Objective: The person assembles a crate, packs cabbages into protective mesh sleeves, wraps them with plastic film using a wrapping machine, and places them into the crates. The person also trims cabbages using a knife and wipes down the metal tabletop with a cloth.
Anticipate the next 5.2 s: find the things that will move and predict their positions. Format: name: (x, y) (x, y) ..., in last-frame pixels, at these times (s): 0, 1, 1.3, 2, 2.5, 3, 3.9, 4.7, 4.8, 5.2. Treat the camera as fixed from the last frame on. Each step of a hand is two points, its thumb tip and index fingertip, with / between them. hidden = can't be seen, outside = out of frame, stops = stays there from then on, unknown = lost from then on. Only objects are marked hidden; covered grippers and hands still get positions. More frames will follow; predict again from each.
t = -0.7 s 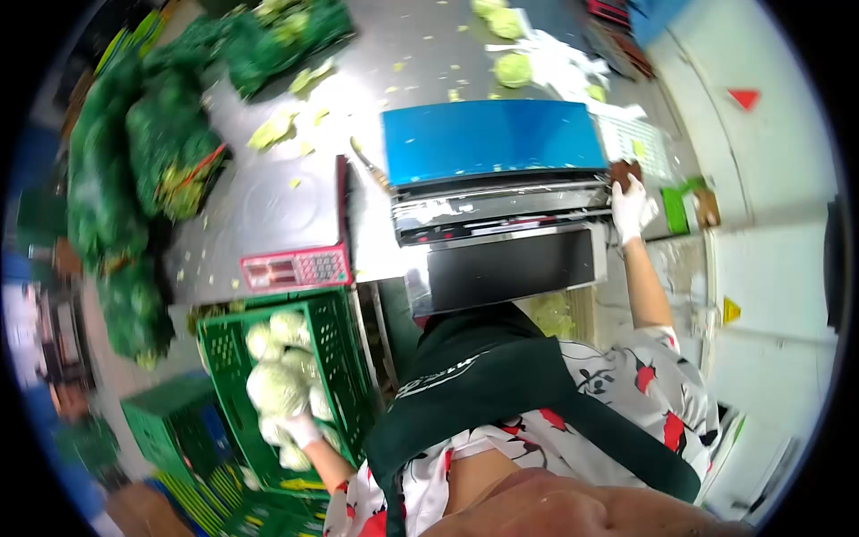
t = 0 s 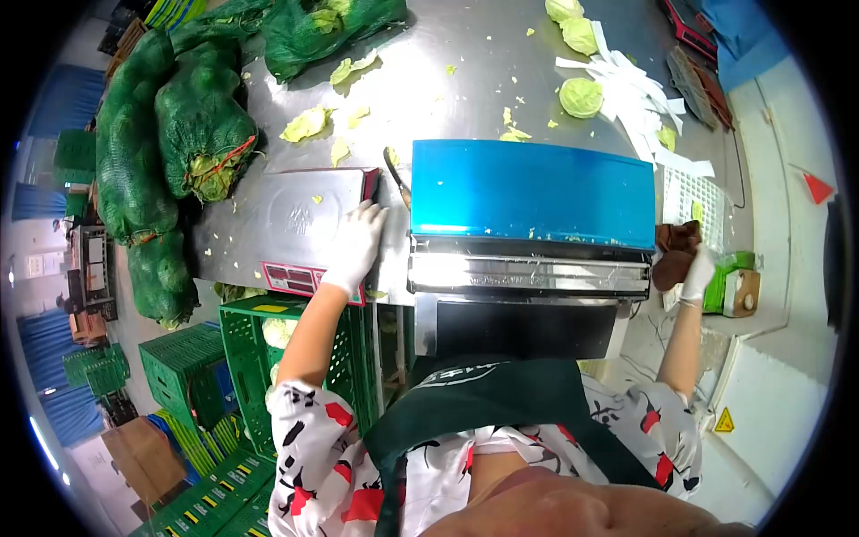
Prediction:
brown cloth: (675, 252) (533, 129) (408, 123) (529, 100) (307, 89) (374, 145) (364, 139) (417, 76) (363, 106) (291, 85)
curved knife with wooden handle: (397, 177) (246, 192) (233, 219) (231, 232) (229, 228) (231, 232) (228, 226) (230, 233) (237, 233) (237, 240)
long curled cabbage leaf: (352, 67) (352, 67) (352, 67) (352, 67) (252, 101) (230, 113) hidden hidden hidden hidden
torn green cabbage leaf: (514, 133) (514, 133) (366, 144) (360, 150) (360, 150) (342, 154) (339, 160) (289, 150) stops
left hand: (374, 230)/(382, 208) (243, 197)/(233, 179) (230, 219)/(221, 208) (229, 232)/(218, 226) (230, 230)/(216, 220) (229, 232)/(220, 228) (225, 224)/(213, 218) (231, 235)/(217, 226) (234, 235)/(226, 226) (236, 250)/(221, 234)
right hand: (696, 246)/(696, 243) (523, 133)/(542, 117) (394, 124)/(405, 116) (517, 71)/(531, 73) (314, 88)/(318, 72) (363, 147)/(376, 146) (349, 143)/(355, 140) (406, 93)/(409, 93) (346, 124)/(351, 119) (298, 73)/(295, 52)

